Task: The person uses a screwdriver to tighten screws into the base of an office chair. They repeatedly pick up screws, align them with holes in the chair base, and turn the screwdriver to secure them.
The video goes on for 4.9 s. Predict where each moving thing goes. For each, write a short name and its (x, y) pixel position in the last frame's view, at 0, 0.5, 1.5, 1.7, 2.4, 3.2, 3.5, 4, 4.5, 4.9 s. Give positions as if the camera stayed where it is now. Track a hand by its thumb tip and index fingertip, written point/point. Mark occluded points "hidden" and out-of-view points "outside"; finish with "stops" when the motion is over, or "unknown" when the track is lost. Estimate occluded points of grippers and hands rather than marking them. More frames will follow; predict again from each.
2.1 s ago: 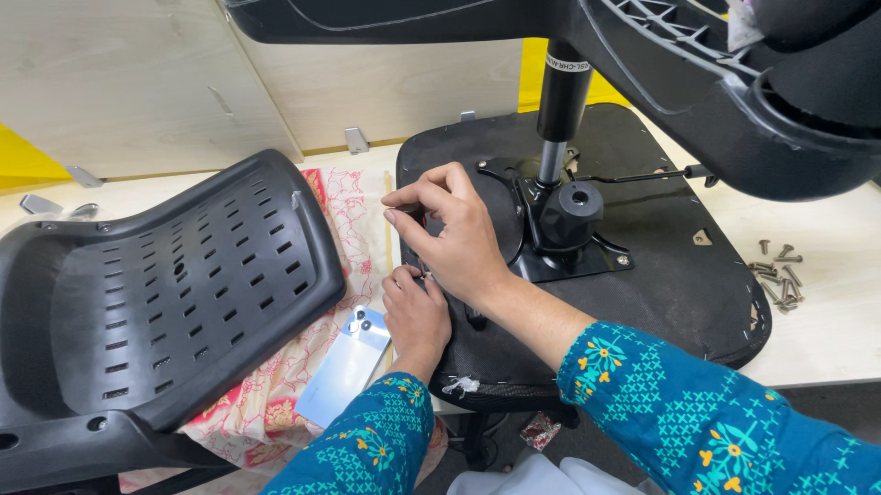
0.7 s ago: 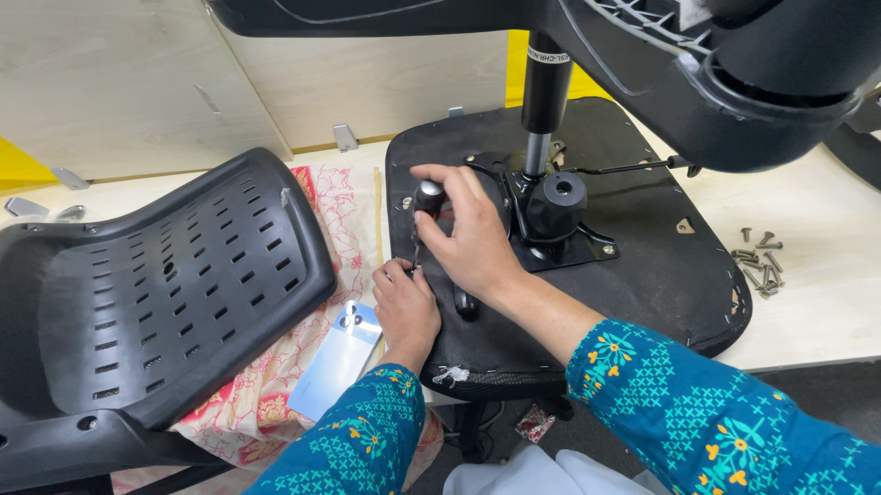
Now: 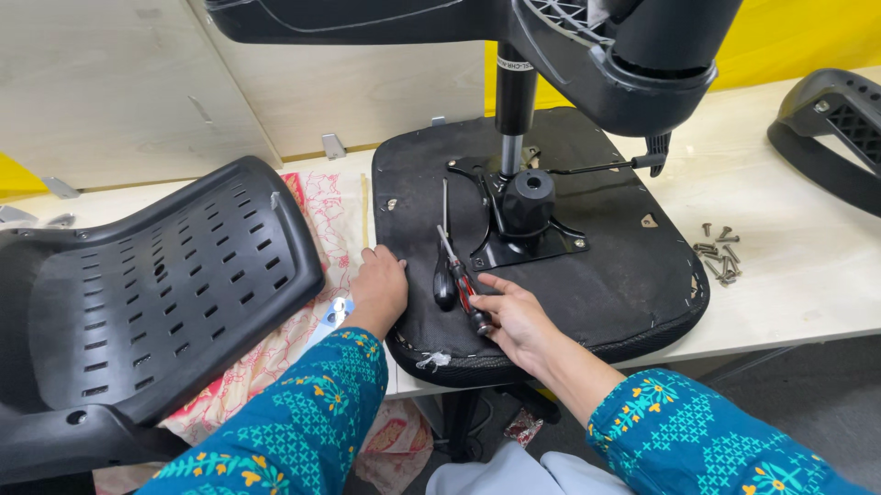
red and black handled screwdriver: (464, 282) (462, 286) (459, 287) (460, 286) (459, 287) (460, 288) (460, 289) (472, 286) (513, 253) (602, 265)
small metal screw: hidden hidden hidden hidden (402, 263) (411, 252) (415, 248) (421, 241) (472, 263) (557, 272)
left hand: (404, 265)/(383, 260) (405, 265)/(392, 247) (397, 263)/(398, 258) (397, 267)/(391, 260) (393, 258)/(394, 255) (405, 266)/(384, 257) (406, 261)/(394, 257) (420, 233)/(418, 236) (472, 267)/(475, 252) (455, 241)/(431, 226)
right hand: (477, 297)/(479, 278) (465, 305)/(470, 283) (463, 305)/(467, 284) (463, 305)/(467, 283) (463, 306)/(467, 285) (462, 305)/(466, 285) (463, 306)/(467, 286) (466, 315)/(457, 308) (479, 265)/(481, 266) (561, 279)/(561, 269)

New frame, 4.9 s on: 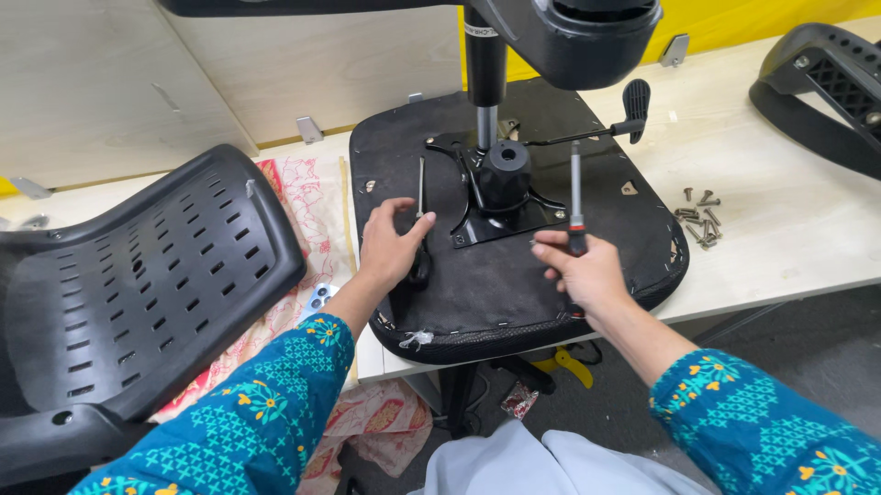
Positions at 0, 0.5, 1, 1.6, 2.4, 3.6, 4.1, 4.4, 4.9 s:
red and black handled screwdriver: (577, 234) (755, 233) (736, 231) (571, 229) (415, 173) (359, 135) (365, 132) (358, 136) (366, 141)
small metal screw: (533, 243) (710, 233) hidden hidden hidden hidden hidden hidden hidden
small metal screw: (370, 186) (370, 186) (370, 186) (370, 186) (370, 186) (387, 194) (395, 192) stops
left hand: (429, 219)/(406, 205) (449, 242)/(408, 221) (449, 243)/(407, 219) (437, 240)/(397, 222) (413, 228)/(393, 221) (383, 184)/(384, 183) (385, 185)/(386, 186) (378, 188)/(390, 189) (385, 198)/(389, 187)
right hand: (537, 250)/(537, 240) (718, 237)/(717, 235) (703, 240)/(706, 240) (553, 249)/(561, 237) (417, 178)/(412, 151) (350, 118)/(357, 96) (345, 109)/(361, 102) (349, 113)/(344, 100) (351, 114)/(352, 95)

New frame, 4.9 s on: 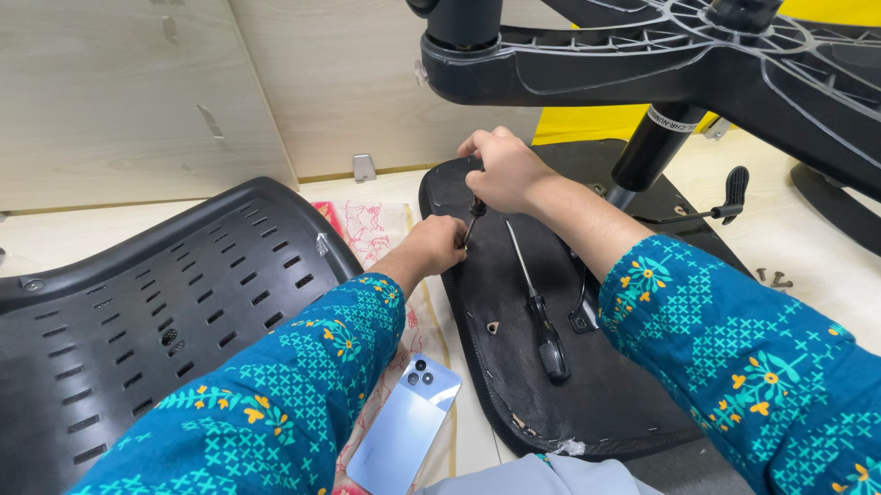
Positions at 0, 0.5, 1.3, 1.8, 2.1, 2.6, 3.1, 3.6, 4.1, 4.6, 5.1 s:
right hand: (469, 177)/(465, 152) (465, 182)/(472, 156) (472, 197)/(458, 176) (470, 203)/(454, 180) (471, 195)/(462, 189) (475, 205)/(448, 195) (472, 217)/(454, 193) (481, 214)/(461, 197) (468, 191)/(469, 181) (479, 211)/(483, 185) (473, 197)/(459, 183)

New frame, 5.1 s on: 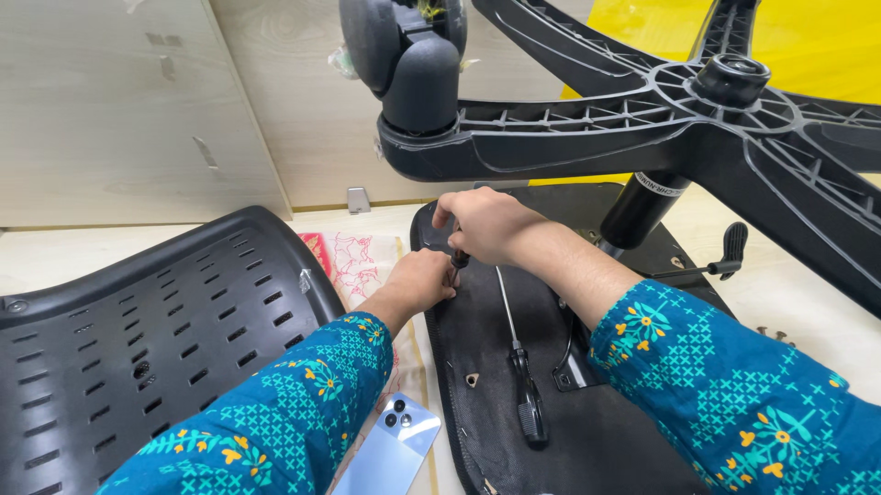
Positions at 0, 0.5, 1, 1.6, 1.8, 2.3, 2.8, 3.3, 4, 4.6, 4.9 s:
right hand: (459, 242)/(446, 226) (455, 235)/(439, 222) (462, 245)/(444, 229) (455, 246)/(447, 224) (457, 232)/(462, 224) (460, 241)/(459, 226) (461, 242)/(453, 224) (461, 248)/(447, 226) (453, 249)/(452, 223) (458, 231)/(471, 214) (476, 245)/(454, 225)

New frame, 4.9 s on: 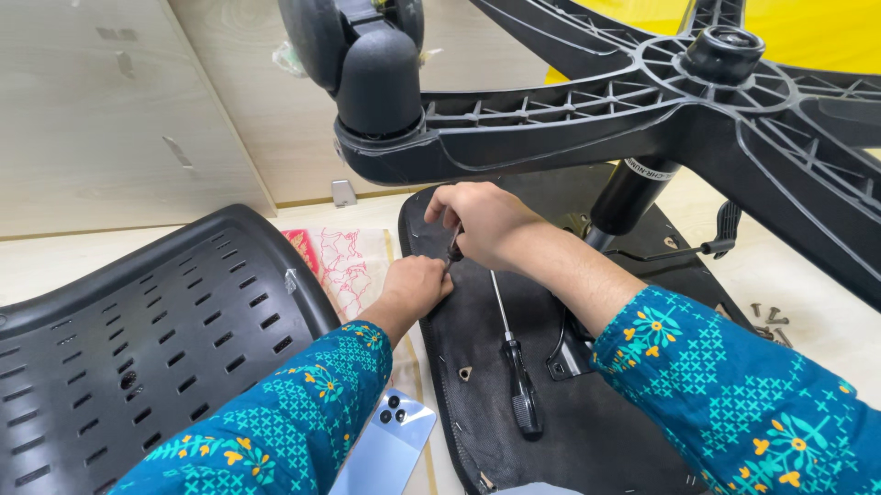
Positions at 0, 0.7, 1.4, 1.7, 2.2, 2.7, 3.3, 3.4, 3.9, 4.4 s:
left hand: (448, 277)/(433, 282) (443, 288)/(431, 280) (444, 292)/(434, 276) (444, 292)/(432, 283) (447, 294)/(431, 282) (455, 303)/(437, 262) stops
right hand: (463, 236)/(439, 216) (432, 230)/(435, 202) (438, 218)/(450, 211) (445, 224)/(437, 199) (452, 233)/(440, 196) (446, 237)/(428, 206) (434, 223)/(440, 199) (439, 222)/(435, 209) (447, 228)/(431, 206) (446, 228)/(425, 203)

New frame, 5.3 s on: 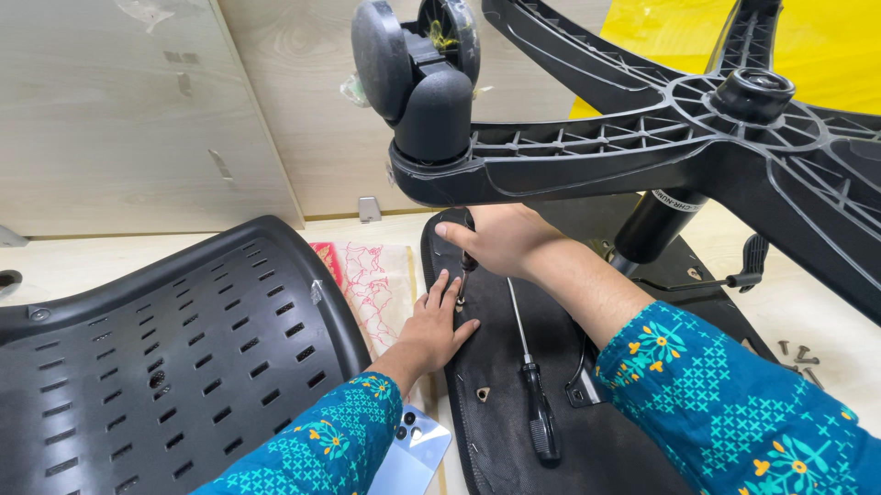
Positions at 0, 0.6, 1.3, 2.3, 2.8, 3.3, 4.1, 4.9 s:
right hand: (445, 231)/(461, 210) (459, 222)/(469, 236) (457, 213)/(466, 222) (468, 210)/(464, 217) (464, 210)/(460, 217) (458, 215)/(457, 213) (454, 214)/(469, 212) (461, 229)/(458, 218)

